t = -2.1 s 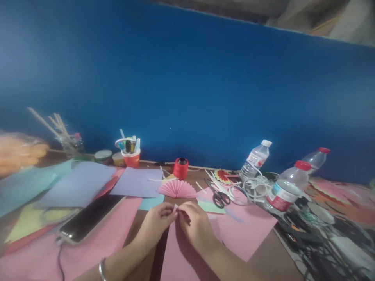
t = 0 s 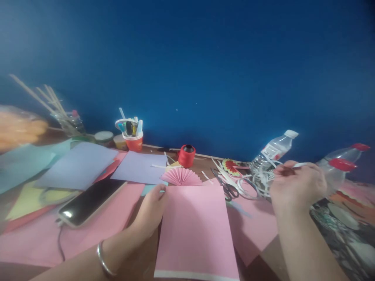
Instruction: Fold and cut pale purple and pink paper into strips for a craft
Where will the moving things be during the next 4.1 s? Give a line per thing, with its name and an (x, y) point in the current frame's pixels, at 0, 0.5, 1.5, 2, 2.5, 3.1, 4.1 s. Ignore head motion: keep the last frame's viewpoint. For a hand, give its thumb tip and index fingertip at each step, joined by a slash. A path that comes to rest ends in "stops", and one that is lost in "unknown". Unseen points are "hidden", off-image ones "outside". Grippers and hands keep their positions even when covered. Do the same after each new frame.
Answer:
pink paper sheet with taped edge: (195, 228) (188, 217) (190, 193) (197, 180) (196, 234) (201, 241) (196, 254)
white tape backing strip: (300, 165) (206, 171) hidden hidden (207, 171) stops
left hand: (168, 193)/(170, 197) (167, 185)/(166, 187) (146, 181)/(159, 189) (176, 190)/(171, 184) (176, 210)/(177, 200) (180, 235)/(190, 235) (196, 240)/(200, 213)
right hand: (292, 162)/(296, 164) (205, 182)/(211, 164) (218, 174)/(221, 168) (224, 186)/(230, 186) (239, 222)/(242, 225) (240, 204)/(236, 205) (227, 236)/(227, 232)

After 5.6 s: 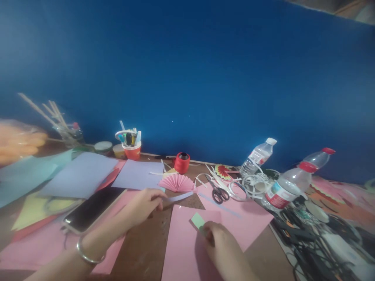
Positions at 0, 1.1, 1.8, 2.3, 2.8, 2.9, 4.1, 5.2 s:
pink paper sheet with taped edge: (190, 250) (195, 250) (197, 256) (197, 255) (196, 257) (197, 258) (197, 260) (193, 262)
pale purple paper strip: (178, 198) (204, 220) (186, 220) (188, 220) (188, 220) (188, 220) (188, 221) (185, 223)
pale green paper strip: (200, 223) (238, 190) stops
left hand: (160, 202)/(165, 204) (167, 237)/(178, 230) (166, 260)/(176, 239) (170, 255)/(177, 234) (171, 258)/(177, 235) (170, 258)/(177, 235) (165, 267)/(177, 237) (172, 268)/(175, 232)
right hand: (211, 241)/(203, 238) (199, 221)/(197, 226) (184, 219)/(180, 223) (183, 219)/(179, 222) (183, 219)/(180, 223) (183, 219)/(180, 223) (183, 219)/(181, 223) (185, 222)/(182, 224)

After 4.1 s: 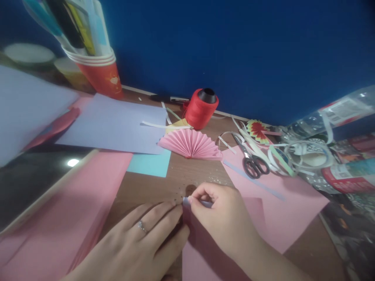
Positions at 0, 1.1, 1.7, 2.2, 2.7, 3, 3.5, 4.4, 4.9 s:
pink paper sheet with taped edge: (216, 251) (210, 257) (206, 251) (202, 252) (198, 252) (196, 254) (197, 254) (200, 251) (200, 251)
pale purple paper strip: (205, 204) (202, 209) (202, 206) (197, 207) (197, 215) (195, 221) (192, 224) (190, 236) (190, 242)
left hand: (168, 270)/(187, 228) (182, 276)/(185, 223) (175, 258)/(174, 222) unknown
right hand: (197, 200)/(194, 208) (202, 210)/(198, 214) (205, 211)/(198, 213) (204, 214)/(196, 212) (200, 221)/(190, 222) (199, 232)/(188, 234) (198, 237)/(188, 239) unknown

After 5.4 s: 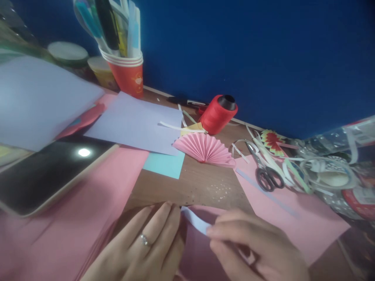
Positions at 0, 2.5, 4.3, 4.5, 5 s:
pink paper sheet with taped edge: (206, 258) (201, 244) (190, 237) (188, 239) (184, 264)
pale purple paper strip: (206, 229) (202, 212) (203, 208) (203, 211) (207, 212)
right hand: (216, 238)/(211, 243) (222, 221)/(202, 212) (215, 225)/(197, 217) (215, 231)/(199, 224) (217, 225)/(204, 221)

